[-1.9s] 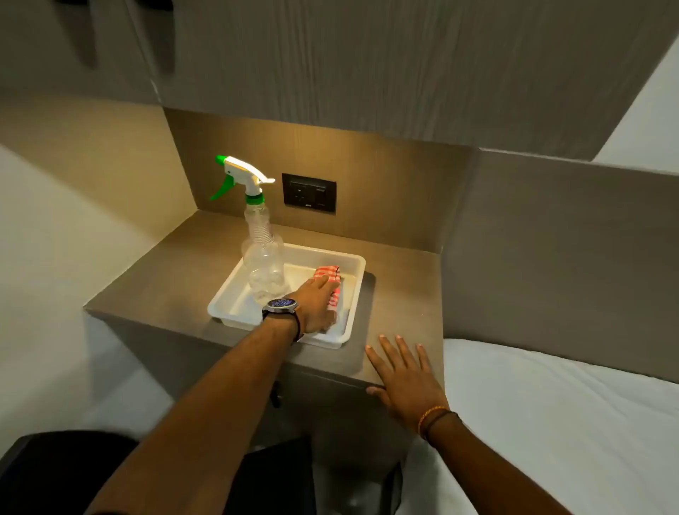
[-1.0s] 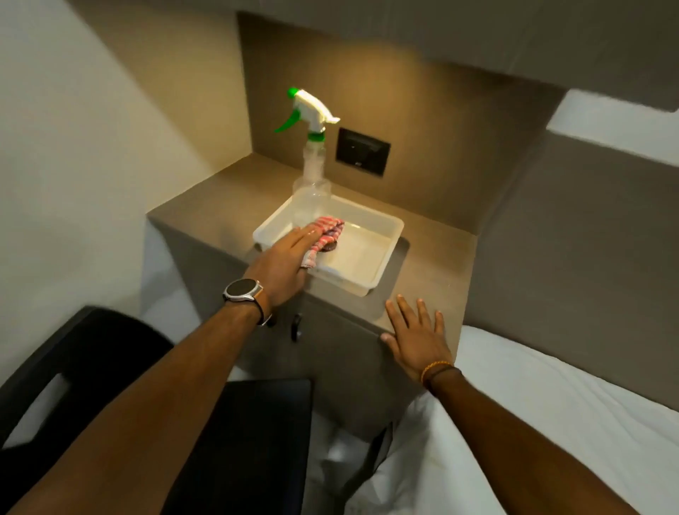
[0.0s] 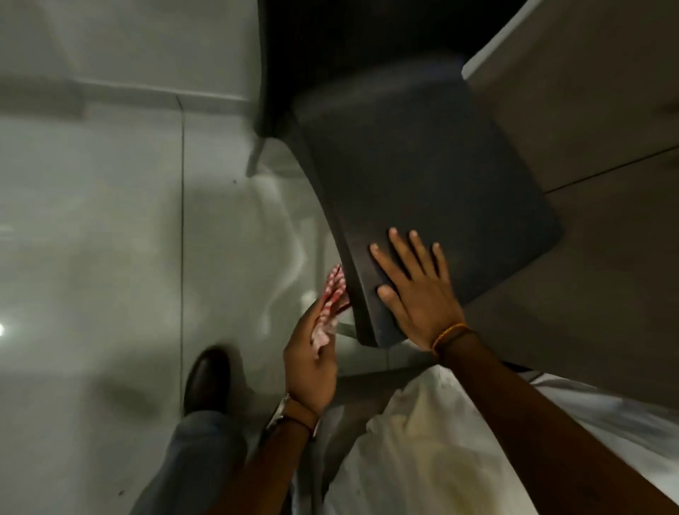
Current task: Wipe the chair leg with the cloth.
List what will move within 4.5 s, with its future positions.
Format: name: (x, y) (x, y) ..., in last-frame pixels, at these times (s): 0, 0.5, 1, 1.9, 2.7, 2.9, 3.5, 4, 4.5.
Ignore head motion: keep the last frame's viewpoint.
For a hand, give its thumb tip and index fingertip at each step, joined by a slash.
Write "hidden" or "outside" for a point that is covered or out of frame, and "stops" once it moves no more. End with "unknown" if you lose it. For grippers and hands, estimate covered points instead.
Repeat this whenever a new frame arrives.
red and white checkered cloth: (332, 304) (348, 336) (328, 313) (327, 313) (327, 312) (332, 314) (333, 316) (350, 318) (250, 250)
left hand: (332, 328)/(324, 298) (349, 324)/(354, 310) (320, 316)/(330, 312) (321, 316)/(330, 317) (325, 308)/(335, 316) (329, 312)/(342, 318) (328, 310)/(340, 317) (351, 314)/(358, 312) (249, 262)/(266, 249)
right hand: (381, 284)/(377, 244) (384, 282)/(381, 243) (384, 283)/(381, 242) (385, 283)/(383, 244) (385, 282)/(381, 244) (384, 282)/(381, 244) (387, 283)/(382, 245) (383, 283)/(379, 247) (329, 186)/(332, 147)

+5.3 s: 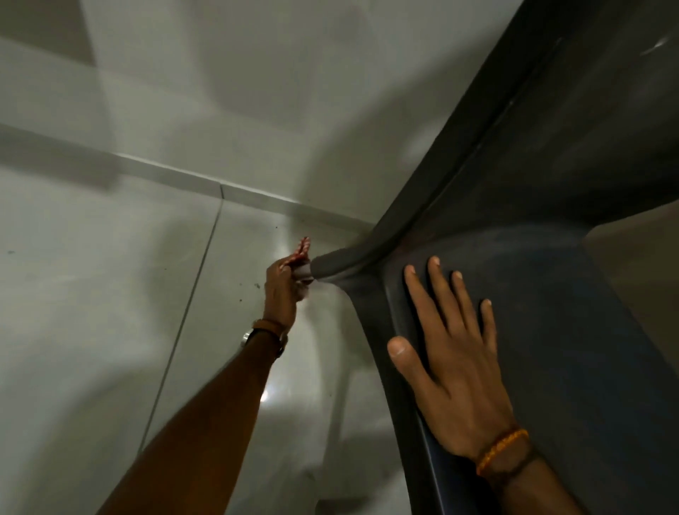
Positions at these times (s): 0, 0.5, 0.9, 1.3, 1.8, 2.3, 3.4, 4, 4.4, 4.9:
red and white checkered cloth: (301, 261) (306, 259) (290, 261) (316, 249) (286, 261) (319, 243) (292, 263) (312, 250) (298, 266) (203, 293)
left hand: (298, 266)/(314, 256) (293, 260)/(320, 261) (290, 260)/(304, 252) (301, 260)/(316, 246) (282, 264)/(294, 269) (311, 263)/(320, 250) (288, 270)/(301, 268) (308, 266)/(308, 247) (283, 276)/(296, 257) (186, 304)/(202, 292)
right hand: (400, 333)/(415, 265) (395, 333)/(410, 262) (384, 342)/(406, 262) (380, 341)/(408, 258) (379, 349)/(407, 257) (375, 351)/(405, 260) (378, 355)/(411, 259) (377, 353)/(414, 263) (378, 352)/(415, 264) (396, 344)/(424, 262)

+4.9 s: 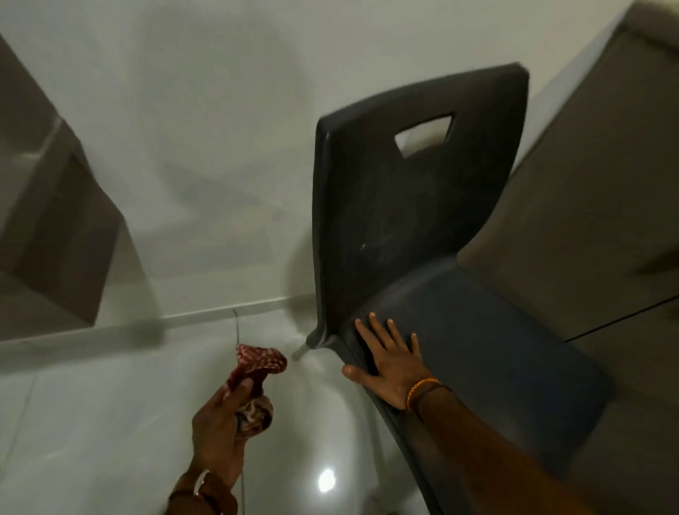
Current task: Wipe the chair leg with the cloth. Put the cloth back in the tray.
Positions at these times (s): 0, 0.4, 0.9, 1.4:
red and white checkered cloth: (255, 380) (245, 181) hidden hidden
left hand: (249, 388)/(253, 380) (240, 199)/(224, 184) unknown
right hand: (345, 367)/(357, 319) (453, 307)/(473, 228) unknown

